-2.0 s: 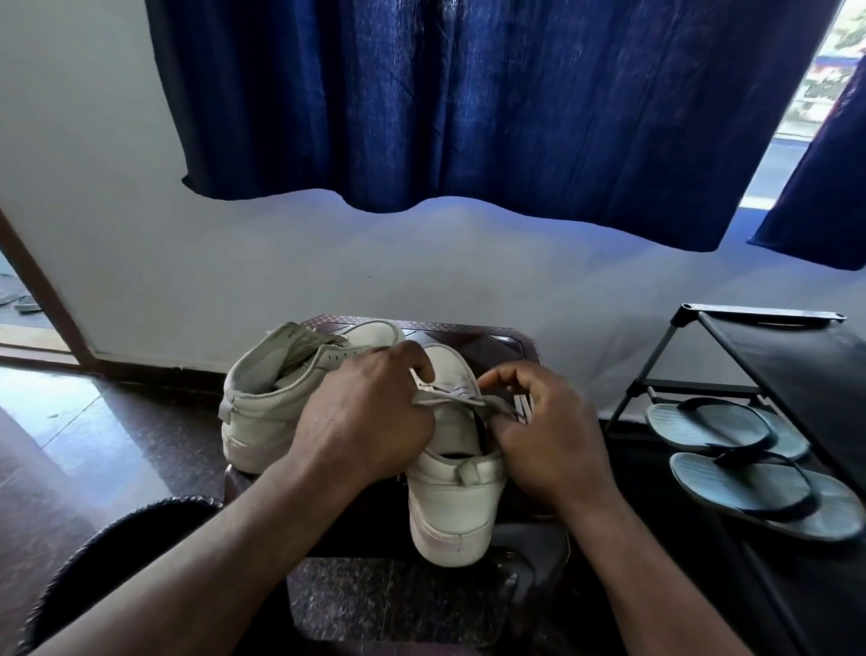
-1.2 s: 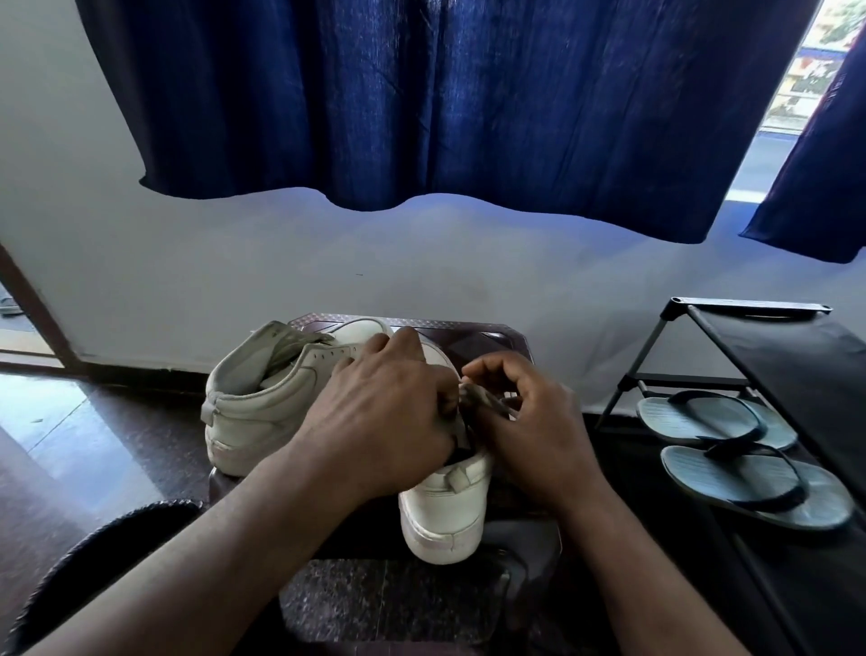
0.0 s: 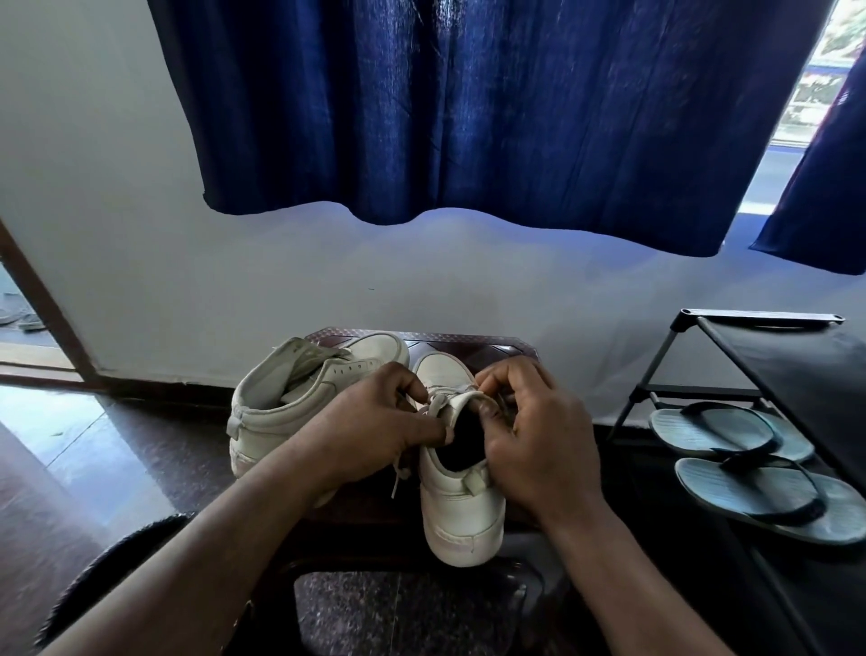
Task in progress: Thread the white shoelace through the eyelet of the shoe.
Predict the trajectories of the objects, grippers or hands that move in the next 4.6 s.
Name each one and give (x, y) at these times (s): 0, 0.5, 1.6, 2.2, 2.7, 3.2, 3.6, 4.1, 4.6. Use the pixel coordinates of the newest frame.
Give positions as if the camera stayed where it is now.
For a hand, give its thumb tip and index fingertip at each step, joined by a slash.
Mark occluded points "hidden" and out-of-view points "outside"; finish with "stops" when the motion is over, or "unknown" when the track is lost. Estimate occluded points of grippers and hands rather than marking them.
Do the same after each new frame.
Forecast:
white shoelace: (430, 402) (427, 403) (427, 402) (485, 265) (524, 26) (514, 20) (512, 28) (499, 37) (503, 49)
left hand: (456, 438)/(430, 403) (430, 390)/(430, 420) (411, 407)/(403, 436) (457, 160)/(489, 156) outside outside outside outside outside
right hand: (479, 404)/(483, 393) (473, 403)/(480, 389) (472, 400)/(514, 412) (540, 187)/(523, 198) outside outside outside outside outside

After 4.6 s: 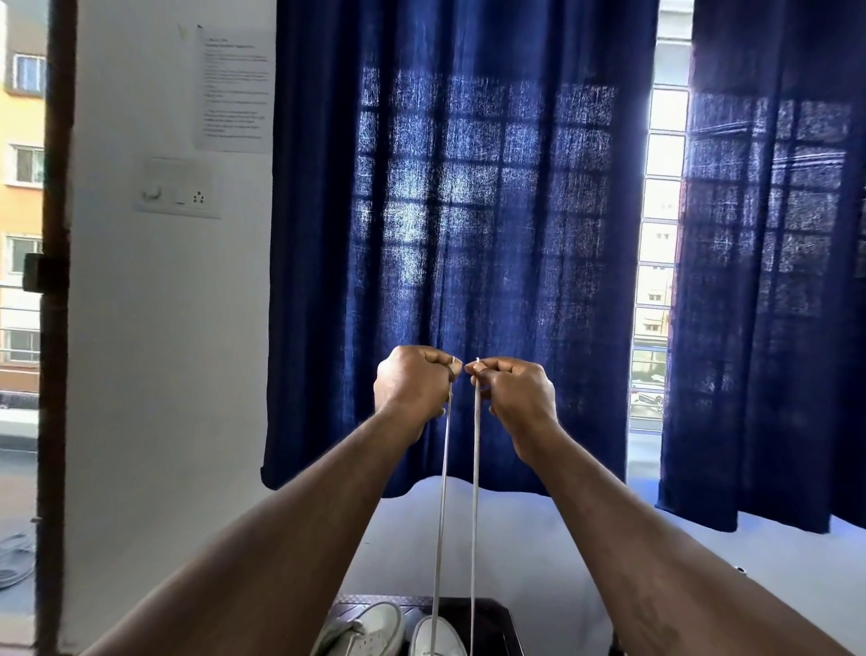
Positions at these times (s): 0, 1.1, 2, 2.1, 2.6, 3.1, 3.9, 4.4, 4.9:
white sneaker: (437, 640) (437, 640) (437, 640) (437, 640) (437, 640) (437, 640) outside outside outside
white shoelace: (459, 490) (463, 493) (475, 563) (472, 568) (460, 600) (460, 655) outside outside outside
left hand: (454, 364)/(460, 366) (471, 369)/(479, 379) (482, 530)/(490, 539) (466, 538)/(486, 549) (472, 533)/(485, 536) (442, 633)/(454, 631) (447, 652)/(463, 630) outside outside
right hand: (479, 363)/(469, 368) (466, 411)/(476, 403) (474, 485)/(483, 477) (481, 485)/(485, 473) (476, 590)/(462, 581) (472, 636)/(467, 630) outside/(450, 642) outside/(464, 651) outside

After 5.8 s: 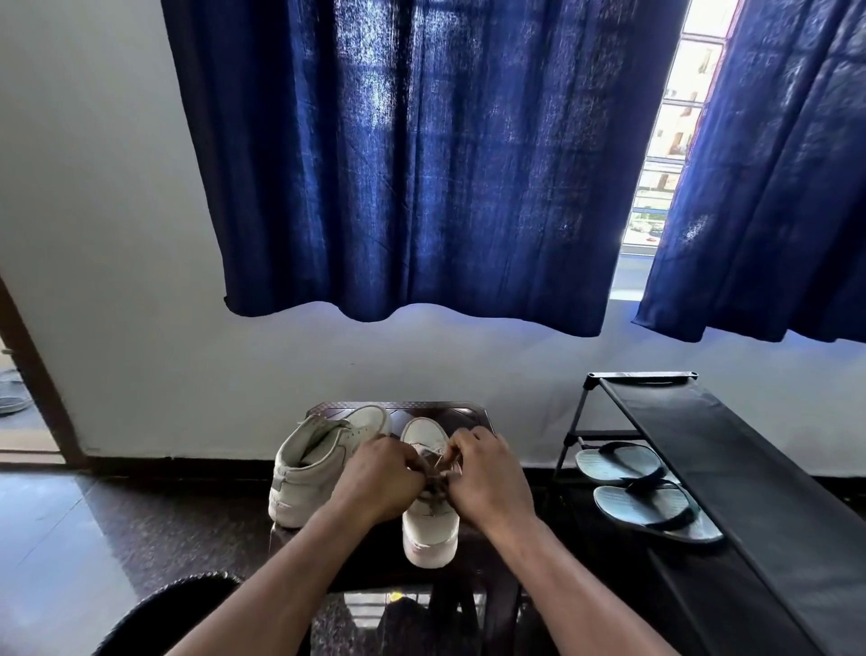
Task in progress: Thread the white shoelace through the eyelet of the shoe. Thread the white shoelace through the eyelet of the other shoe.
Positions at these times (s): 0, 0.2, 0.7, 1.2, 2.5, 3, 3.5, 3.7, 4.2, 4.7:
white sneaker: (430, 503) (435, 500) (437, 495) (440, 487) (475, 462) stops
white sneaker: (318, 463) (318, 463) (318, 463) (318, 463) (318, 463) (329, 475) (340, 506) stops
white shoelace: (432, 463) (444, 467) (434, 467) (437, 462) (479, 440) stops
white shoelace: hidden hidden (497, 480) (493, 477) (506, 471) (394, 504) (398, 499) (399, 487) (393, 473) (377, 478)
left hand: (427, 475)/(438, 469) (435, 476)/(445, 479) (415, 490)/(438, 486) (463, 486)/(444, 485) (473, 482)/(477, 446) (355, 429)/(347, 422) (367, 452)/(366, 452) (355, 416)/(363, 418) (363, 443)/(370, 445) (369, 451)/(375, 445)
right hand: (450, 466)/(444, 459) (463, 461)/(463, 461) (508, 467)/(509, 475) (501, 472)/(498, 473) (514, 367)/(511, 364) (387, 454)/(368, 448) (386, 470)/(383, 467) (388, 463)/(387, 463) (387, 454)/(388, 453) (391, 459)/(393, 457)

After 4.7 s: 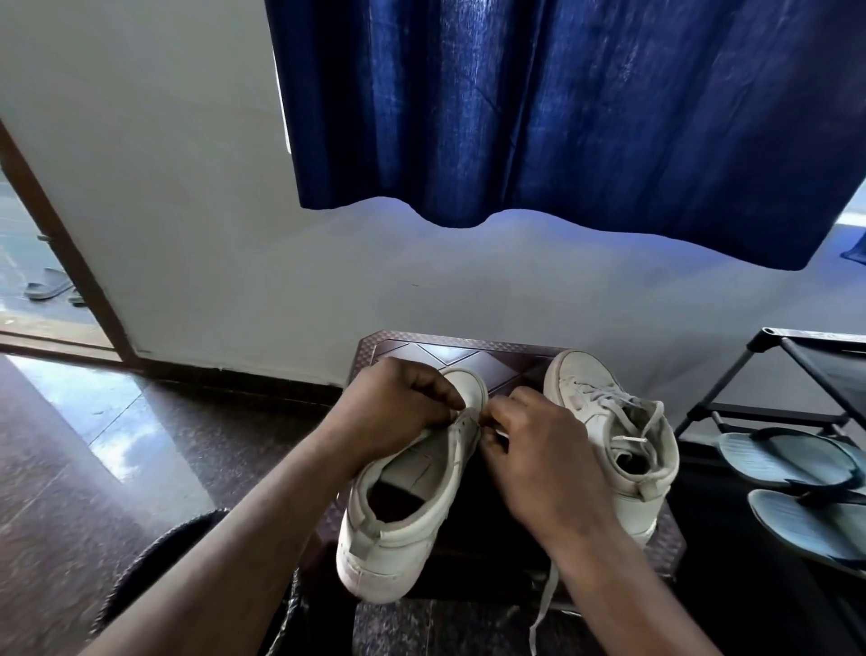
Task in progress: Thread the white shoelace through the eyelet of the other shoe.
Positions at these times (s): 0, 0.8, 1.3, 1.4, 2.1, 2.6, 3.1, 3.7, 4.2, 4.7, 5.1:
white shoelace: (549, 588) (547, 583) (538, 571) (538, 584) (509, 540) (489, 468) (515, 523) (514, 521) (517, 543) (519, 550) (522, 541)
left hand: (448, 414)/(460, 408) (460, 412)/(456, 414) (452, 416)/(455, 415) (451, 412)/(456, 414) (445, 391)/(441, 386) (408, 404)/(419, 401) (395, 400)/(427, 397) (392, 400)/(413, 402) (392, 413)/(419, 406) (416, 377)/(420, 403) (412, 387)/(395, 412)
right hand: (482, 431)/(484, 428) (477, 416)/(480, 415) (477, 425)/(475, 425) (480, 431)/(472, 424) (449, 391)/(449, 404) (480, 323)/(491, 303) (436, 395)/(434, 396) (433, 415)/(430, 409) (422, 410)/(443, 400) (420, 406)/(436, 405) (430, 408)/(437, 402)

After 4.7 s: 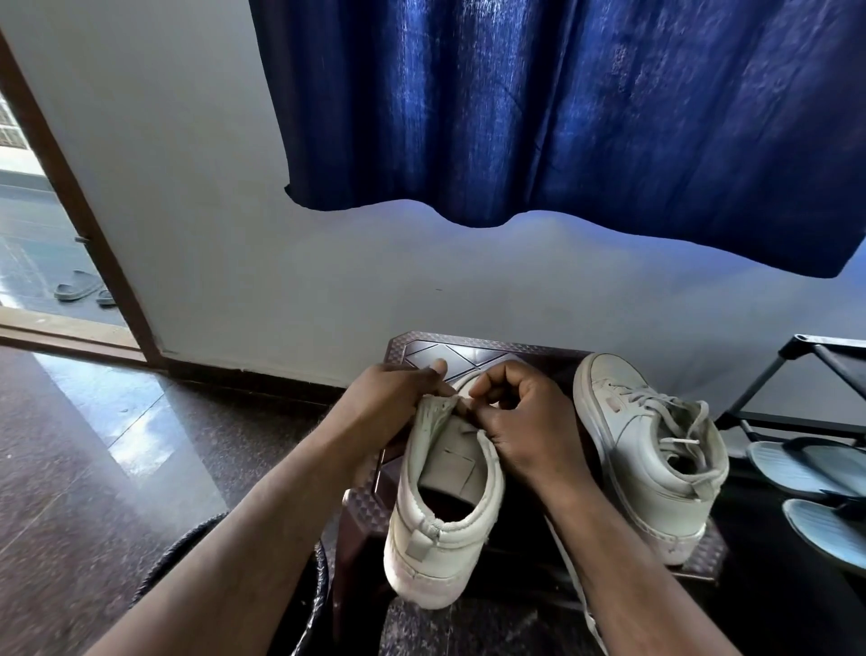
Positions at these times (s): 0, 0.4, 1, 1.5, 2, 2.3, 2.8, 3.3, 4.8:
white shoelace: (562, 548) (561, 540) (558, 535) (557, 528) (536, 501) (538, 516) (536, 524) (548, 514) (560, 507)
left hand: (455, 374)/(457, 400) (448, 384)/(430, 410) (455, 401)/(453, 403) (449, 403)/(456, 407) (439, 386)/(441, 384) (453, 399)/(449, 404) (436, 381)/(438, 383) (437, 397)/(446, 404) (459, 384)/(443, 396)
right hand: (457, 403)/(475, 402) (467, 405)/(474, 400) (494, 399)/(497, 404) (485, 401)/(503, 404) (511, 401)/(516, 409) (507, 419)/(519, 435) (512, 441)/(512, 437) (523, 411)/(517, 430) (519, 383)/(522, 412)

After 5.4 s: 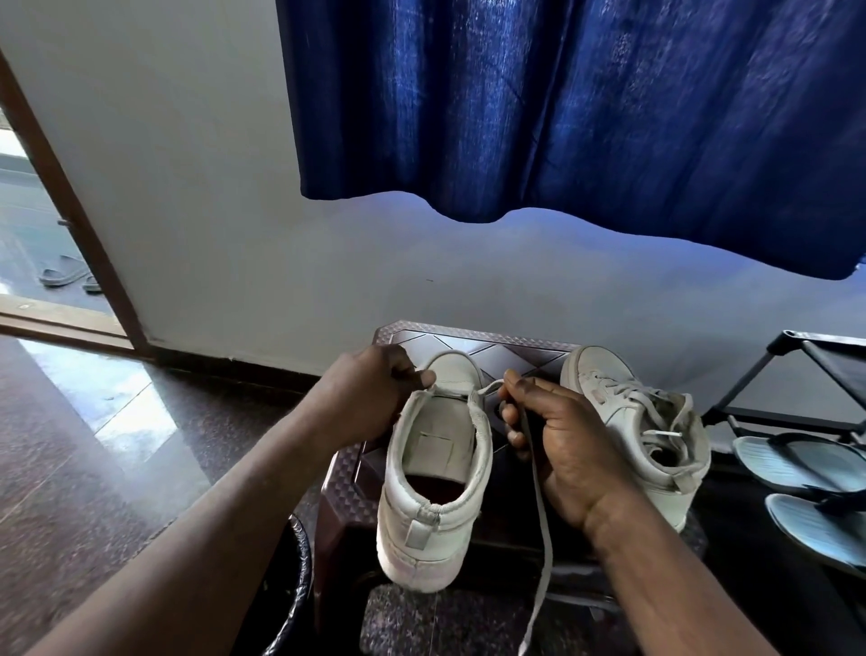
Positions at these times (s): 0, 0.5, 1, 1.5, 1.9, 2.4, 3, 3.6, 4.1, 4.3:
white shoelace: (539, 498) (530, 495) (526, 488) (519, 485) (517, 483) (527, 474) (541, 297) (542, 458) (517, 570) (420, 373)
left hand: (434, 374)/(407, 391) (433, 369)/(406, 389) (420, 364)/(394, 389) (402, 349)/(394, 362) (436, 373)/(409, 392) (422, 370)/(419, 376) (439, 159)/(480, 164) (400, 341)/(417, 338) (410, 372)/(409, 370) (391, 349)/(384, 354)
right hand: (502, 373)/(498, 397) (493, 379)/(486, 404) (494, 380)/(487, 403) (488, 383)/(493, 415) (492, 382)/(490, 408) (510, 366)/(513, 395) (592, 170)/(565, 179) (537, 347)/(526, 349) (480, 425)/(490, 424) (479, 425)/(488, 420)

